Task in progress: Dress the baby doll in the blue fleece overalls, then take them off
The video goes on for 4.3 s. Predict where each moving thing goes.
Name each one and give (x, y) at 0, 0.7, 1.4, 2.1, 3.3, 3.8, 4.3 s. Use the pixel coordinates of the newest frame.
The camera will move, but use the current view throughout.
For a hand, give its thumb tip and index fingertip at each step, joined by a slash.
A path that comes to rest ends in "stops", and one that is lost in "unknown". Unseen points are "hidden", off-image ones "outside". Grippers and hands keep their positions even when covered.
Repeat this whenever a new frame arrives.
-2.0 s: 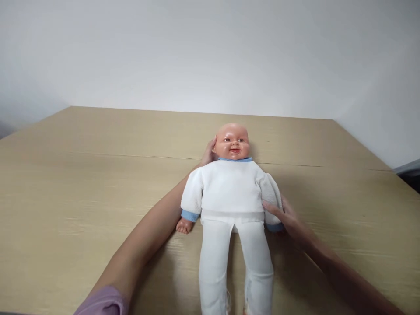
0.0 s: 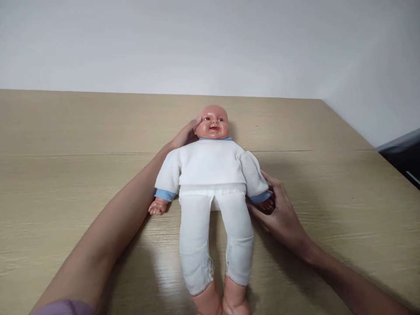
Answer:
baby doll in white outfit: (213, 178) (213, 176) (214, 175) (214, 174) (213, 148) stops
left hand: (202, 115)/(217, 119) (203, 116)/(215, 123) (203, 116)/(213, 124) (203, 116)/(215, 124) (146, 293)/(139, 261) outside/(217, 308) unknown
right hand: (247, 201)/(260, 173) (244, 203)/(258, 171) (244, 201)/(257, 171) (246, 198)/(257, 171) outside/(326, 302) outside/(259, 302) outside

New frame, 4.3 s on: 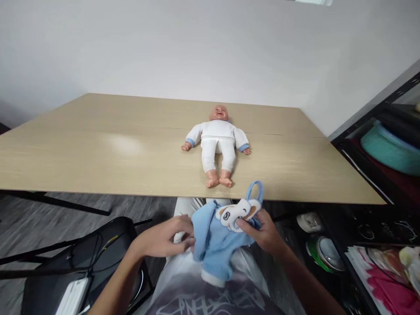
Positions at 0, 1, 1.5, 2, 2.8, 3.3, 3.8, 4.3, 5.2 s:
blue fleece overalls: (221, 236) (220, 125) (231, 129) (225, 129) (228, 124) (231, 121) (234, 116) (227, 151) (222, 161)
right hand: (235, 220)/(236, 215) (260, 91)/(250, 102) (244, 127)/(247, 115) (232, 136)/(228, 131) (233, 133)/(226, 126) (238, 131)/(227, 123) (243, 114)/(238, 123) (224, 155)/(216, 146) (220, 161)/(224, 164)

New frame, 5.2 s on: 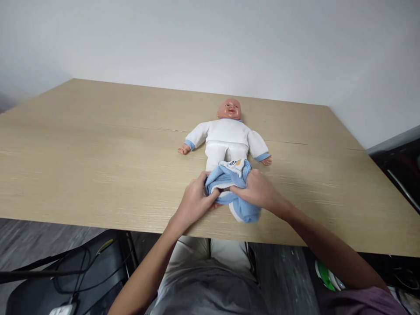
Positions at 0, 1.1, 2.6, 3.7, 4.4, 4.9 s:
blue fleece overalls: (233, 186) (226, 195) (234, 186) (239, 181) (237, 182) (240, 180)
left hand: (217, 188)/(217, 181) (207, 201)/(207, 194) (238, 172)/(234, 166) (238, 183)/(242, 177) (234, 188)/(238, 183) (234, 192)/(244, 183)
right hand: (230, 186)/(235, 189) (224, 202)/(220, 192) (248, 175)/(250, 168) (258, 170)/(249, 166) (255, 168)/(245, 163) (257, 178)/(250, 178)

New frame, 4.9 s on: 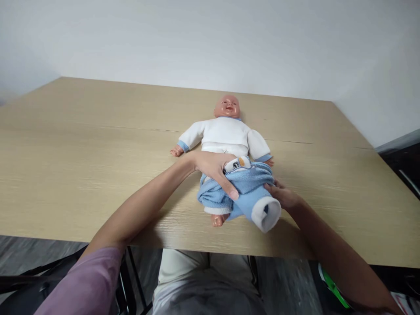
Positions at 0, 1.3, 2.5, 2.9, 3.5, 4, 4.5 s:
blue fleece overalls: (239, 188) (243, 185) (240, 212) (234, 211) (236, 193) (228, 188) (225, 189)
left hand: (232, 205)/(244, 192) (244, 191)/(244, 179) (231, 207)/(236, 189) (236, 216)/(234, 190) (231, 203)/(230, 186) (217, 186)/(215, 175) (204, 187)/(208, 181)
right hand: (259, 186)/(250, 184) (266, 181)/(254, 166) (250, 222)/(252, 221) (242, 217)/(242, 206) (249, 203)/(252, 194) (252, 173)/(251, 171) (247, 170)/(247, 173)

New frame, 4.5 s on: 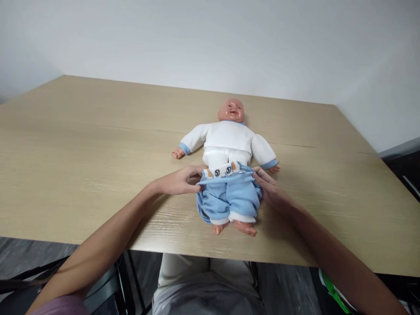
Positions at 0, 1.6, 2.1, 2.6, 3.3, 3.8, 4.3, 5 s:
baby doll in white outfit: (227, 151) (227, 161) (227, 160) (227, 159) (227, 159) (227, 163) (227, 163) (230, 159)
blue fleece overalls: (228, 192) (226, 178) (226, 177) (225, 176) (225, 176) (225, 181) (226, 179) (229, 175)
left hand: (207, 191)/(211, 185) (207, 152)/(211, 155) (209, 147)/(201, 153) unknown
right hand: (251, 174)/(251, 176) (251, 154)/(246, 155) (252, 151)/(252, 158) (253, 151)/(250, 154) (255, 152)/(248, 151) (256, 150)/(253, 158) (254, 148)/(254, 157) (257, 148)/(251, 148)

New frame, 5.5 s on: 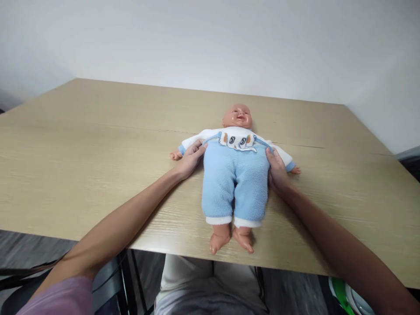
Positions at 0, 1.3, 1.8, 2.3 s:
left hand: (210, 143)/(209, 148) (206, 147)/(209, 144) (208, 148)/(209, 146) (202, 156)/(205, 151)

